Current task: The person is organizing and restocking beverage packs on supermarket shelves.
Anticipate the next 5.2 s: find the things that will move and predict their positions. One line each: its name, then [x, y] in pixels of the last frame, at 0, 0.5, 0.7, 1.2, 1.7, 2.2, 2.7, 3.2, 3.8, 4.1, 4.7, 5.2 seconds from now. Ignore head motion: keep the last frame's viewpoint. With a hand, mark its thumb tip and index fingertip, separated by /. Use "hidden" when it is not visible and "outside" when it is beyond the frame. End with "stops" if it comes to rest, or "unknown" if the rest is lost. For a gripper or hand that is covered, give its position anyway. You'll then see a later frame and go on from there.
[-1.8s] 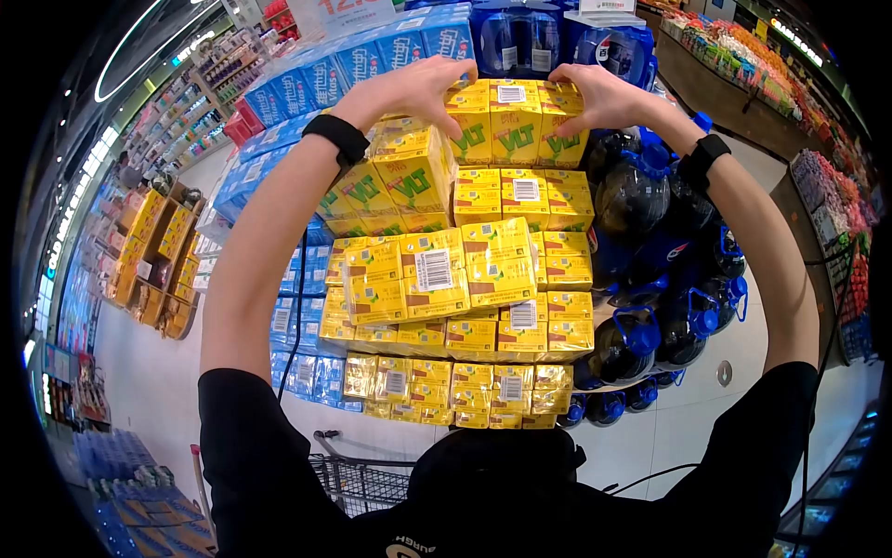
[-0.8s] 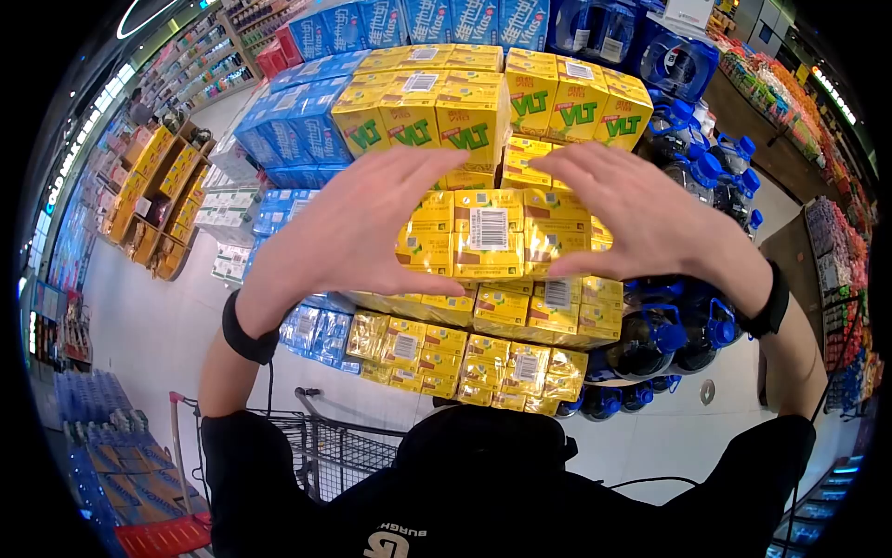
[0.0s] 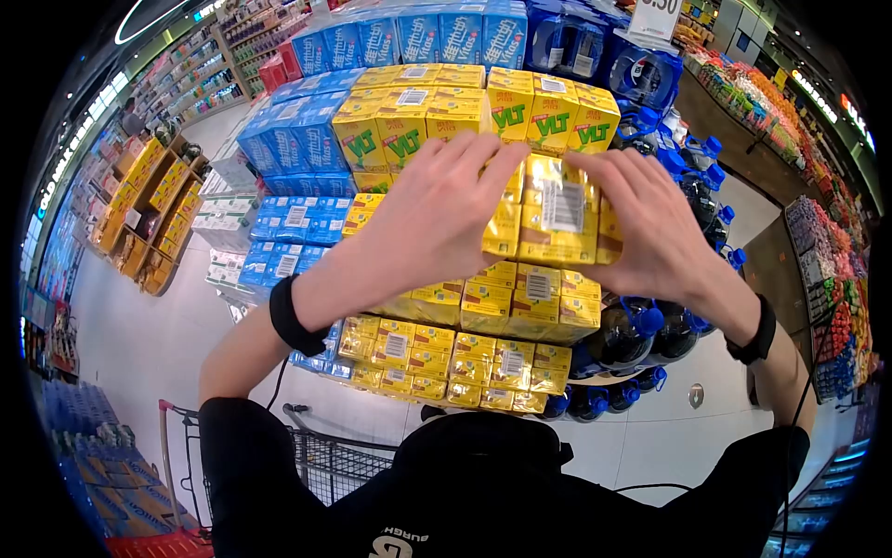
yellow VLT lemon tea multipack: [546, 209] [572, 133] [565, 138] [561, 146] stops
left hand: [502, 238]/[525, 154] [530, 152]/[565, 82] [522, 158]/[551, 88] [518, 148]/[543, 92] [507, 166]/[525, 85] [527, 169]/[537, 89] [542, 174]/[548, 100] [544, 166]/[551, 98] [492, 258]/[490, 207] [488, 253]/[487, 205] [486, 259]/[488, 211] [513, 285]/[504, 225]
right hand: [590, 251]/[579, 163] [608, 168]/[608, 94] [594, 169]/[592, 98] [593, 162]/[581, 101] [608, 185]/[599, 100] [579, 177]/[582, 93] [558, 167]/[560, 92] [584, 177]/[575, 96] [516, 247]/[498, 213] [510, 249]/[502, 214] [550, 245]/[531, 221] [571, 266]/[565, 226]

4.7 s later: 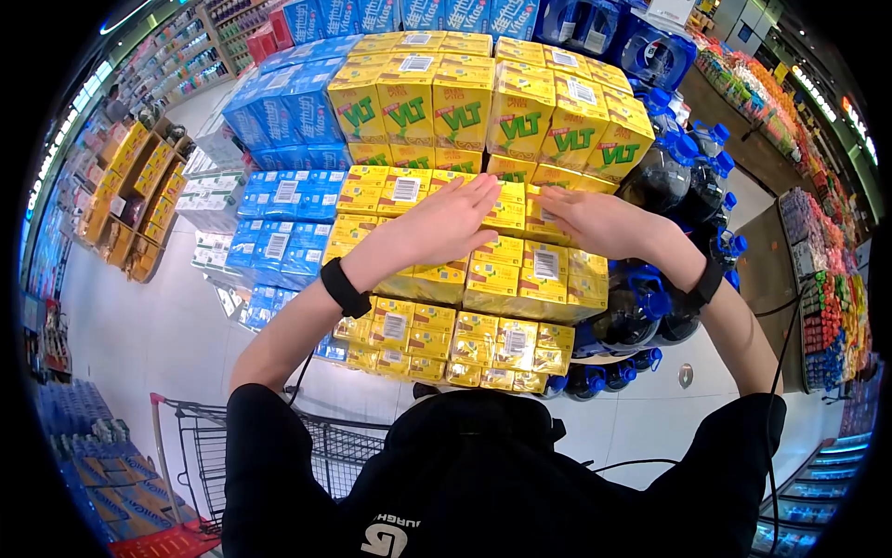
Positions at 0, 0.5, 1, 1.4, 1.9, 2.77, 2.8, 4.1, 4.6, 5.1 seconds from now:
metal shopping cart with pink corners: [279, 460] [279, 460] [279, 460] [279, 460] [279, 460] [279, 460] [279, 460] [290, 482] [297, 482] [314, 477]
left hand: [492, 236]/[495, 185] [521, 263]/[512, 200] [532, 259]/[516, 192] [519, 275]/[507, 210] [512, 305]/[502, 240] [443, 361]/[430, 324] [435, 373]/[419, 337] [416, 514]/[411, 516] [425, 510]/[419, 514] [436, 506]/[433, 509]
right hand: [561, 223]/[541, 197] [581, 245]/[574, 204] [562, 266]/[552, 218] [604, 263]/[592, 221] [611, 294]/[606, 237] [523, 341]/[525, 300] [522, 342]/[525, 300] [428, 502]/[403, 491] [437, 492]/[416, 485] [449, 482]/[428, 473]

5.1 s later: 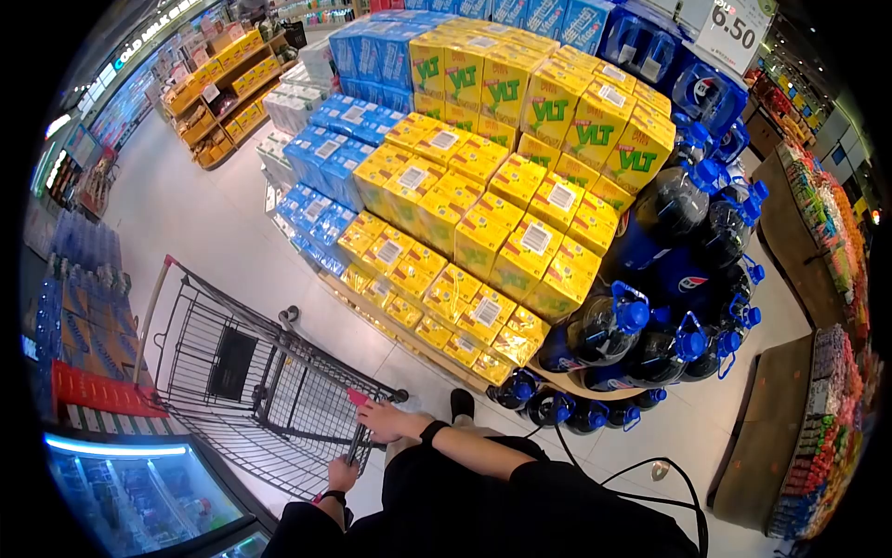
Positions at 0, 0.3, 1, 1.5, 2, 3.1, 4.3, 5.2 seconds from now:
metal shopping cart with pink corners: [265, 384] [268, 398] [260, 415] [277, 434] [292, 446] [348, 476] [384, 498] [396, 489]
left hand: [355, 461]/[352, 463] [362, 466]/[357, 471] [366, 482]/[360, 480] [378, 495]/[372, 490] [402, 508]/[393, 505] [467, 523]/[457, 523] [510, 539]/[493, 539] [616, 539]/[608, 540]
right hand: [375, 439]/[362, 420] [383, 445]/[369, 428] [396, 461]/[376, 448] [411, 477]/[391, 462] [439, 488]/[418, 478] [509, 499]/[485, 492] [643, 481]/[640, 473] [683, 447]/[680, 441]

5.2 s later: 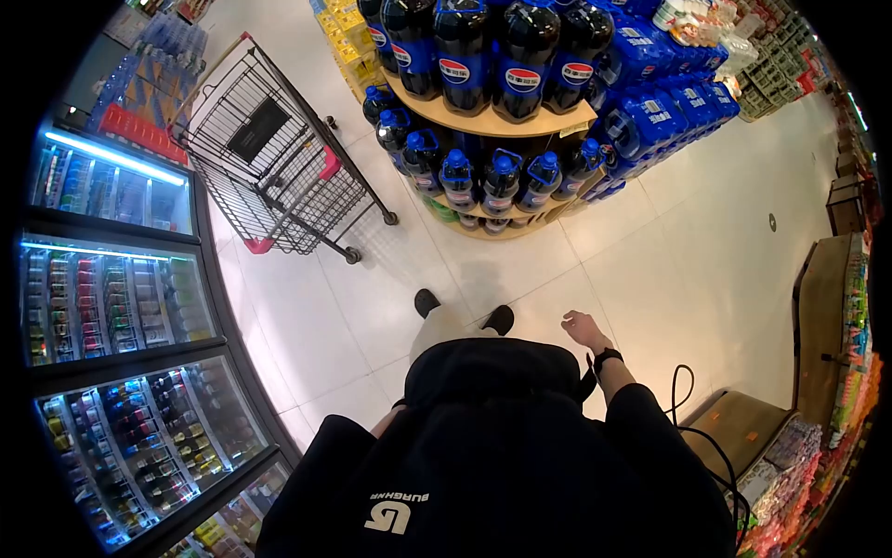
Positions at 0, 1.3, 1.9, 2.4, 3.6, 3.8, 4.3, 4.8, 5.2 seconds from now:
left hand: [416, 376]/[413, 376] [416, 381]/[412, 379] [436, 371]/[432, 368] [475, 325]/[471, 321] [550, 248]/[548, 251] [583, 233]/[579, 236] [625, 263]/[611, 273] [669, 291]/[658, 300] [686, 327]/[675, 335]
right hand: [562, 324]/[566, 319] [566, 333]/[570, 328] [577, 372]/[581, 369] [593, 343]/[596, 341] [659, 215]/[657, 215] [671, 191]/[669, 191] [676, 201]/[675, 201] [676, 185]/[669, 182] [705, 213]/[700, 211]

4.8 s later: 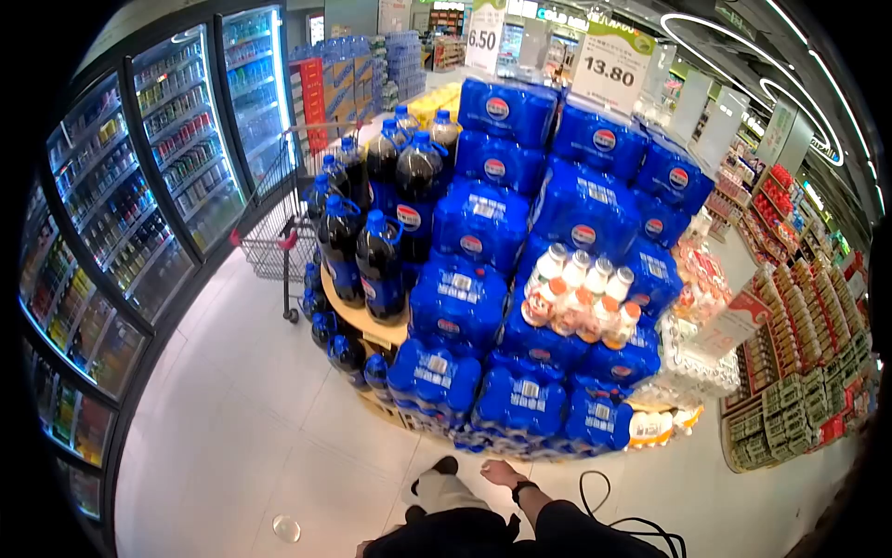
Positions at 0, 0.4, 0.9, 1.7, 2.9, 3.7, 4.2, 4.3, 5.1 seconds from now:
four-pack of orange-capped drink bottles: [580, 312] [580, 312] [580, 312] [580, 312] [582, 314] [581, 344] [578, 385] [574, 388] [569, 386]
left hand: [382, 531]/[374, 530] outside [427, 524]/[426, 524] [578, 379]/[571, 370] [557, 325]/[545, 290] [546, 338]/[543, 306] [546, 376]/[547, 345] [542, 380]/[541, 349] [537, 376]/[525, 363]
right hand: [479, 472]/[482, 467] [503, 523]/[507, 519] [545, 532]/[547, 530] [626, 443]/[620, 439] [606, 338]/[622, 312] [612, 358]/[636, 337] [606, 394]/[629, 369] [603, 398]/[626, 372] [614, 384]/[611, 373]

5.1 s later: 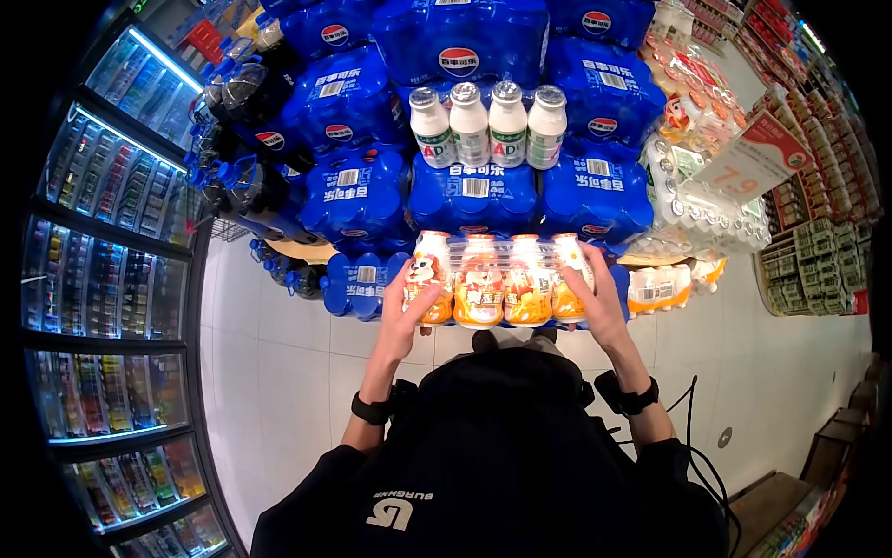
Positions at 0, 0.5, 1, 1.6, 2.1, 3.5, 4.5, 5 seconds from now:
four-pack of orange-capped drink bottles: [502, 280] [498, 275] [484, 276] [485, 273] [491, 269] [517, 274] [496, 278] [537, 250]
left hand: [435, 287]/[433, 262] [425, 276]/[432, 260] [387, 266]/[421, 265] [369, 251]/[432, 253] [387, 244]/[441, 250] [525, 318]/[490, 243] [415, 271]/[435, 263] [447, 257]/[455, 234]
right hand: [566, 271]/[568, 248] [566, 273]/[568, 242] [535, 342]/[555, 235] [542, 327]/[552, 241] [586, 280]/[555, 239] [555, 264]/[525, 257] [536, 331]/[564, 223] [507, 298]/[529, 260]

